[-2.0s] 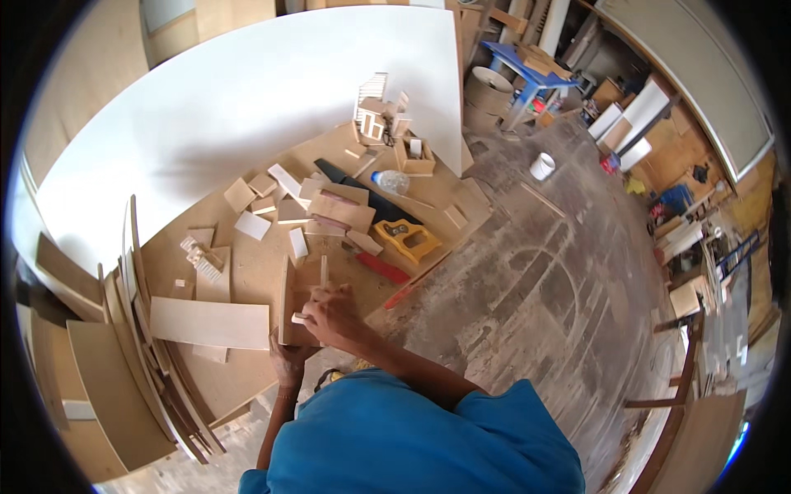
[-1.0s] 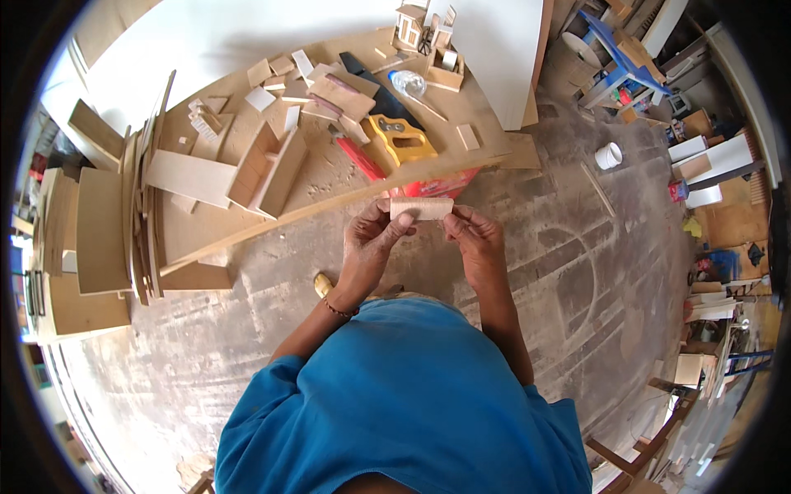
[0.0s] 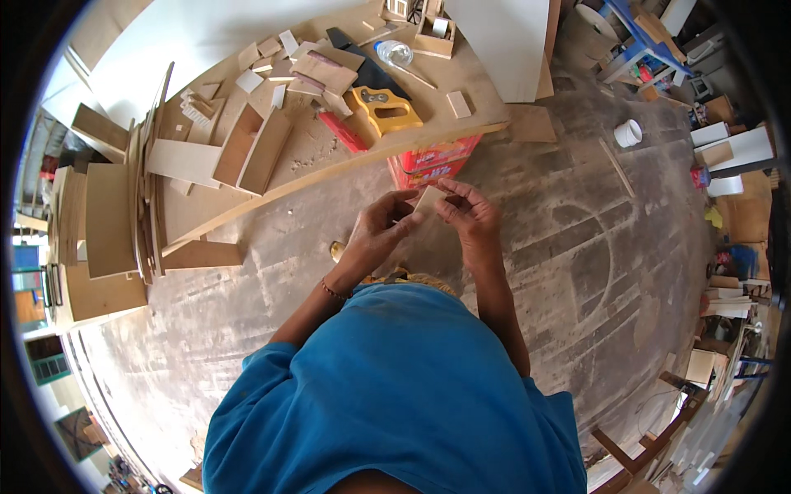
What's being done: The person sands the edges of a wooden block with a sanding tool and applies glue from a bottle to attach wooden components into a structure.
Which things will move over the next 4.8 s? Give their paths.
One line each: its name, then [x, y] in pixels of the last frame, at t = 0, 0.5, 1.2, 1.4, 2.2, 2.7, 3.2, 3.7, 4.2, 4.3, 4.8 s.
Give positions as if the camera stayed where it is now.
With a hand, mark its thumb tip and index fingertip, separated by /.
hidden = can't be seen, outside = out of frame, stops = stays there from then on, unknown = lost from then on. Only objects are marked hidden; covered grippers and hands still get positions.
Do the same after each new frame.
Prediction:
small rectangular wooden block: [428, 204] [371, 172] [250, 104] [246, 99] [470, 130] [533, 162] [552, 185] [547, 136] [543, 131] [543, 133] [542, 141]
sanding block with reddish sandpaper: [325, 70] [325, 70] [323, 66] [324, 65] [503, 105] [575, 168] [580, 150] [570, 29] [561, 39] [582, 84] [601, 154]
left hand: [419, 217]/[416, 195] [370, 174]/[375, 174] [247, 108]/[249, 108] [241, 103]/[245, 96] [470, 127]/[472, 131] [533, 160]/[532, 164] [551, 180]/[550, 186] [545, 134]/[546, 137] [547, 131]/[543, 127] [542, 129]/[540, 124] [539, 123]/[545, 134]
right hand: [438, 202]/[442, 182] [393, 156]/[399, 143] [320, 95]/[320, 68] [326, 91]/[323, 65] [498, 130]/[502, 114] [567, 188]/[568, 165] [571, 174]/[571, 156] [558, 23]/[546, 24] [549, 26]/[542, 34] [561, 95]/[562, 68] [592, 170]/[591, 152]

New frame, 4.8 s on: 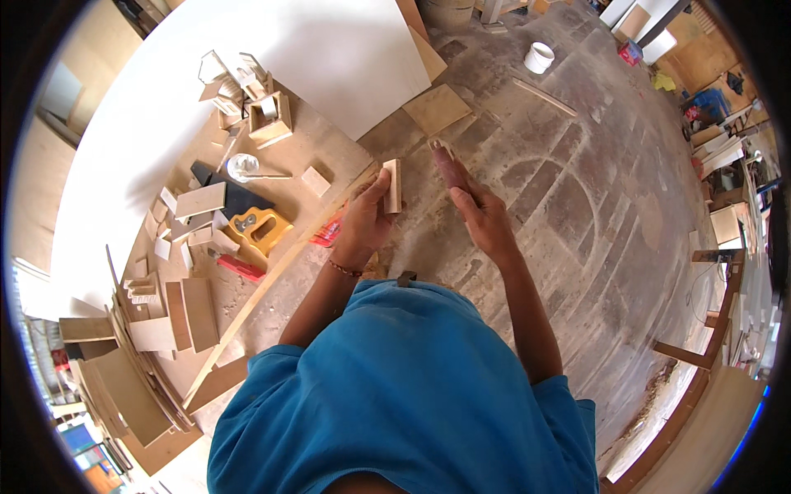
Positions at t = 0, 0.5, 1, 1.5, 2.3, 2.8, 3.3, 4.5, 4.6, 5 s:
small rectangular wooden block: [392, 186] [404, 199] [399, 208] [396, 216] [412, 215] [407, 206] [401, 196] hidden hidden hidden
sanding block with reddish sandpaper: [451, 172] [430, 167] [396, 204] [409, 188] [425, 177] [400, 199] [433, 213] [403, 215] [395, 216] [348, 222]
left hand: [379, 171]/[393, 175] [402, 187]/[408, 195] [393, 179]/[403, 184] [394, 195]/[402, 206] [417, 215]/[418, 208] [404, 214]/[406, 218] [400, 193]/[404, 194] [395, 226]/[394, 211] [393, 231]/[392, 216] [353, 247]/[349, 233]
right hand: [455, 191]/[453, 162] [428, 195]/[430, 161] [408, 237]/[400, 202] [411, 223]/[410, 189] [422, 211]/[423, 177] [410, 232]/[410, 199] [445, 216]/[429, 204] [412, 231]/[412, 204] [401, 234]/[396, 205] [356, 240]/[352, 216]

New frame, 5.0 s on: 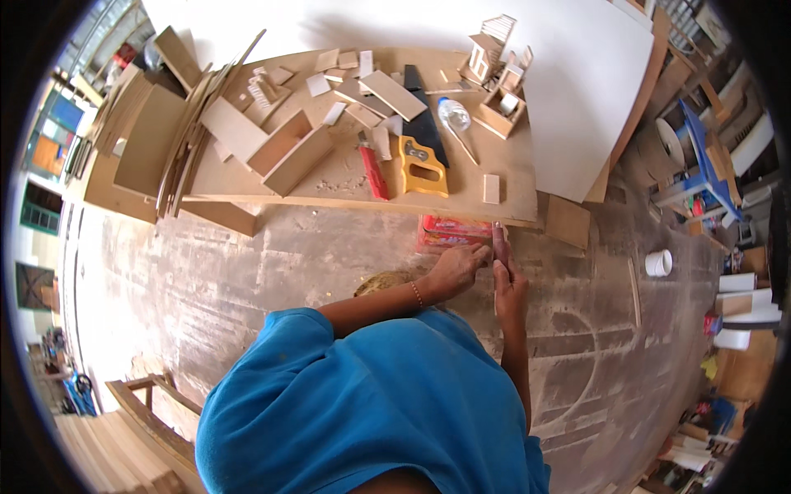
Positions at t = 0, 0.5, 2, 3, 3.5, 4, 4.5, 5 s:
sanding block with reddish sandpaper: [501, 247] [394, 228] [231, 253] [231, 251] [240, 243] [242, 234] [229, 259] [238, 235]
left hand: [477, 262]/[486, 251] [383, 238]/[384, 225] [246, 243]/[248, 243] [233, 236]/[239, 242] [234, 235]/[242, 243] [239, 248]/[247, 246] [238, 241]/[247, 239] [245, 244]/[252, 247]
right hand: [495, 265]/[503, 245] [394, 248]/[404, 224] [237, 276]/[229, 250] [236, 277]/[227, 250] [243, 268]/[236, 241] [241, 260]/[241, 234] [234, 285]/[226, 261] [241, 261]/[235, 236]

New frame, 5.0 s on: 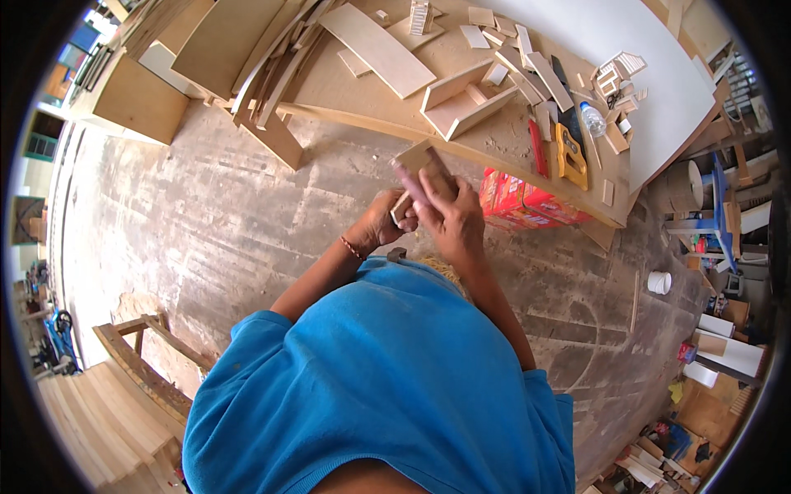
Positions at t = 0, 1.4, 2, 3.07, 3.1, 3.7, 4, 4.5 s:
small rectangular wooden block: [402, 207] [414, 193] [408, 176] [406, 173] [404, 172] [414, 190] [414, 185] [422, 186]
sanding block with reddish sandpaper: [425, 174] [453, 172] [441, 191] [439, 194] [442, 200] [440, 188] [446, 200] [451, 187]
left hand: [412, 185]/[422, 191] [403, 169]/[430, 180] [404, 172]/[420, 167] [394, 163]/[411, 158] [392, 162]/[410, 157] [401, 172]/[418, 168] [405, 173]/[420, 168] [411, 177]/[423, 168]
right hand: [418, 206]/[424, 174] [440, 197]/[453, 168] [434, 222]/[442, 190] [432, 222]/[440, 192] [434, 227]/[441, 197] [431, 217]/[438, 185] [435, 226]/[445, 195] [439, 207]/[450, 180]

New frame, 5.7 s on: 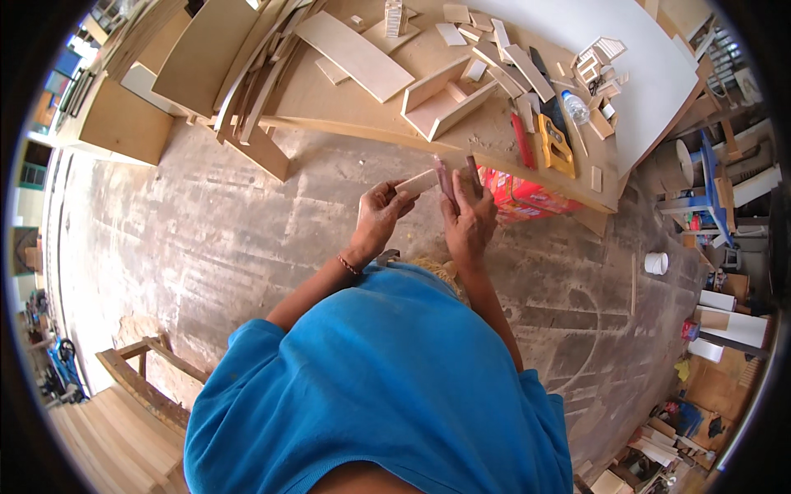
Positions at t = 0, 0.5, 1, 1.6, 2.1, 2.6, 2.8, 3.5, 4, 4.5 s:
small rectangular wooden block: [418, 184] [414, 188] [465, 168] [511, 128] [544, 118] [557, 126] [556, 113] [581, 116] stops
sanding block with reddish sandpaper: [459, 183] [462, 182] [517, 147] [514, 97] stops
left hand: [406, 191]/[409, 181] [409, 195]/[401, 172] [462, 176]/[465, 165] [505, 137]/[502, 126] [546, 119]/[532, 104] [555, 119]/[549, 115] [558, 104]/[553, 98] [586, 102]/[580, 107] stops
right hand: [444, 200]/[455, 173] [448, 203]/[460, 179] [503, 153]/[531, 138] [506, 106]/[520, 83] [551, 121]/[544, 114] [575, 140]/[575, 137] [570, 147]/[573, 144] [583, 135]/[582, 132] [578, 135]/[577, 131] [588, 142]/[586, 138]

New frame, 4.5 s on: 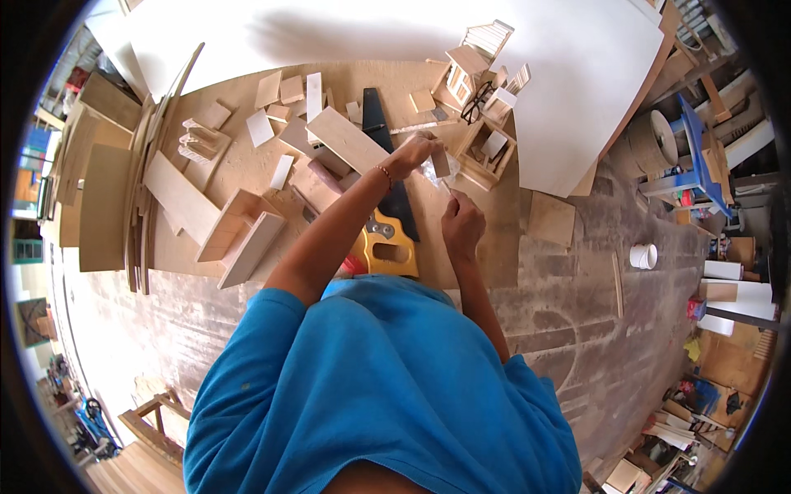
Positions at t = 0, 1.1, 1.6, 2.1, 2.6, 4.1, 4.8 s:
small rectangular wooden block: [440, 161] [438, 163] [394, 168] [366, 185] [368, 186] [367, 189] [361, 189]
thin wooden glue stick: [446, 186] [464, 195] [455, 185] [405, 181] [403, 175] [409, 164] [392, 172]
left hand: [444, 144]/[444, 152] [438, 144]/[441, 151] [388, 151]/[395, 133] [357, 167]/[369, 168] [362, 166]/[373, 169] [361, 170]/[372, 176] [358, 173]/[369, 170]
right hand: [453, 200]/[452, 193] [471, 206]/[468, 207] [471, 202]/[468, 197] [432, 194]/[434, 189] [428, 188]/[429, 180] [437, 181]/[435, 172] [424, 186]/[422, 177]

